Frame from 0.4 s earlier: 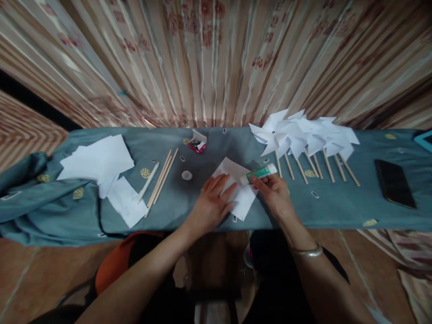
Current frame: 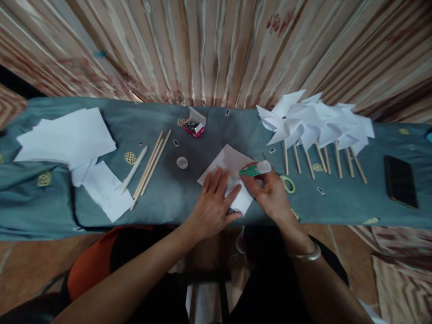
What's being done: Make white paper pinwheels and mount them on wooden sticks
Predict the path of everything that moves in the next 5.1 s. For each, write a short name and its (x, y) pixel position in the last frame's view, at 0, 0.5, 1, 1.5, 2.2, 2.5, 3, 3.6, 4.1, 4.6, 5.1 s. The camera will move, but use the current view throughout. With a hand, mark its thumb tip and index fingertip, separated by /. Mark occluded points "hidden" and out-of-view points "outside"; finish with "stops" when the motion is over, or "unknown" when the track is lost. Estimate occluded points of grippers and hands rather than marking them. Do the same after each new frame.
green and white glue stick: (254, 170) (249, 171) (246, 169) (243, 169) (242, 172) (243, 174) (246, 175) (249, 173) (248, 169) (244, 168) (252, 169)
right hand: (242, 176)/(245, 170) (240, 177)/(244, 170) (237, 175)/(241, 171) (234, 176)/(238, 170) (233, 180)/(237, 174) (235, 182)/(238, 176) (237, 183)/(240, 176) (240, 180)/(243, 174) (239, 177)/(241, 172) (234, 176)/(238, 171) (242, 177)/(244, 173)

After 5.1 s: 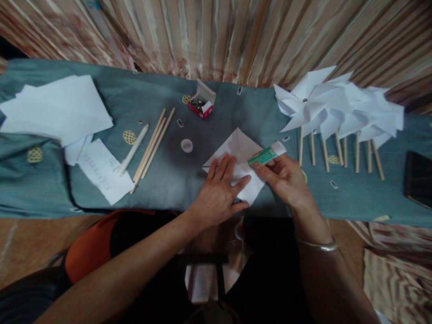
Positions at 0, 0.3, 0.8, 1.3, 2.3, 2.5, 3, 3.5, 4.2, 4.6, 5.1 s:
green and white glue stick: (266, 156) (291, 145) (286, 142) (260, 151) (245, 155) (245, 154) (242, 158) (198, 141) (191, 145) stops
small white glue cap: (187, 146) (187, 146) (190, 148) (224, 153) (217, 146) (218, 147) (222, 153) (179, 147) (175, 151) stops
left hand: (249, 207)/(251, 178) (249, 204)/(251, 171) (189, 152)/(196, 144) (230, 163)/(225, 148) (222, 146)/(219, 140) (225, 152)/(219, 141) (227, 162)/(222, 147) (199, 150)/(192, 140) (236, 194)/(242, 187) (236, 192)/(242, 190) (237, 186)/(244, 181)
right hand: (253, 164)/(254, 160) (292, 143)/(279, 148) (292, 137)/(277, 141) (267, 151)/(265, 149) (255, 157)/(253, 150) (255, 156)/(254, 150) (248, 161)/(246, 153) (260, 151)/(256, 145) (262, 186)/(247, 181) (251, 190)/(247, 181) (247, 176)/(245, 178)

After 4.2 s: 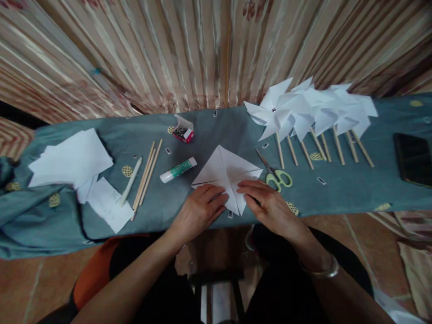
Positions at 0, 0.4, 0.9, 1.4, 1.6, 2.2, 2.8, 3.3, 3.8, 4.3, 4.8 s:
white paper pinwheel sheet: (226, 177) (225, 176) (225, 176) (225, 175) (225, 175) (225, 176) (225, 176) (230, 180) (233, 186) stops
left hand: (225, 207)/(230, 199) (223, 205)/(230, 203) (224, 200)/(230, 194) (223, 198)/(228, 192) (223, 197)/(228, 192) (223, 197)/(228, 192) (224, 198)/(227, 193) (212, 189)/(221, 186) (235, 217)/(236, 209) (232, 214)/(235, 211) (233, 214)/(240, 206)
right hand: (247, 196)/(233, 194) (237, 201)/(232, 193) (232, 189)/(231, 190) (235, 188)/(232, 188) (238, 187)/(231, 184) (234, 192)/(225, 182) (245, 179)/(238, 161) (258, 180)/(258, 170) (259, 191)/(258, 185) (250, 207)/(247, 205) (239, 195)/(238, 196)

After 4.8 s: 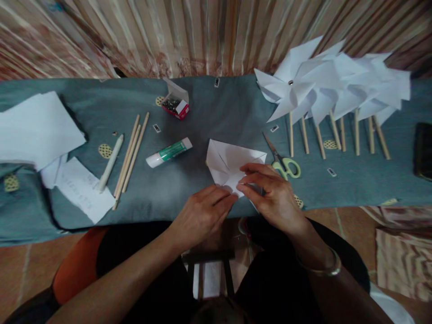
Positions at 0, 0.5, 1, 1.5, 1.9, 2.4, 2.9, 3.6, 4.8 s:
white paper pinwheel sheet: (234, 172) (233, 172) (233, 172) (233, 172) (233, 171) (232, 171) (225, 171) (236, 180) (234, 176)
left hand: (231, 206)/(240, 198) (230, 205)/(236, 198) (230, 205)/(236, 198) (231, 205)/(236, 198) (231, 205)/(233, 199) (219, 198)/(225, 190) (229, 206)/(233, 194) (230, 214)/(231, 212) (234, 214)/(241, 205)
right hand: (240, 185)/(238, 186) (239, 185)/(237, 180) (241, 185)/(233, 181) (244, 186)/(228, 181) (234, 192)/(222, 182) (258, 164)/(247, 146) (257, 178)/(247, 170) (268, 206)/(253, 193) (241, 182)/(238, 187)

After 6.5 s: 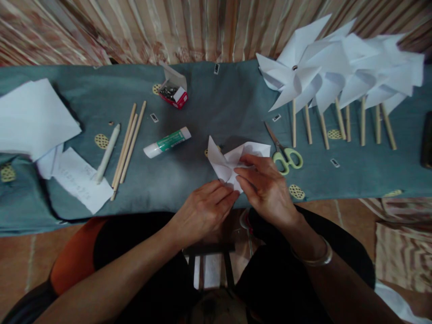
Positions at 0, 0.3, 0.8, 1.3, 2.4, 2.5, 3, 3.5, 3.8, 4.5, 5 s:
white paper pinwheel sheet: (234, 167) (234, 167) (233, 166) (231, 162) (226, 162) (225, 162) (225, 161) (233, 168) stops
left hand: (233, 204)/(241, 196) (234, 204)/(240, 197) (234, 202)/(239, 196) (213, 185)/(222, 178) (221, 196)/(222, 194) (217, 197)/(220, 194) (230, 195)/(233, 190) (226, 202)/(230, 198) (225, 202)/(228, 198) (228, 204)/(238, 195) (228, 205)/(237, 197)
right hand: (241, 176)/(230, 174) (245, 182)/(229, 175) (238, 187)/(226, 172) (261, 164)/(257, 140) (271, 180)/(253, 174) (270, 183)/(252, 177) (267, 185)/(250, 179) (265, 191)/(249, 185) (259, 197)/(250, 190) (243, 179)/(238, 180) (240, 180)/(233, 174)

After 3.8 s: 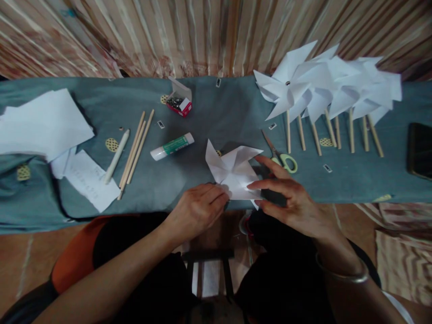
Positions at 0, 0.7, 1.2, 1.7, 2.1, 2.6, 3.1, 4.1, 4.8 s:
left hand: (226, 203)/(228, 199) (228, 205)/(237, 196) (228, 205)/(237, 198) (227, 201)/(233, 197) (228, 199)/(232, 198) (227, 200)/(232, 200) stops
right hand: (257, 198)/(248, 191) (242, 181)/(238, 182) (239, 182)/(233, 176) (240, 185)/(233, 178) (241, 186)/(232, 180) (241, 187)/(231, 179) (239, 186)/(229, 179) (238, 186)/(227, 178) (238, 187)/(224, 174)

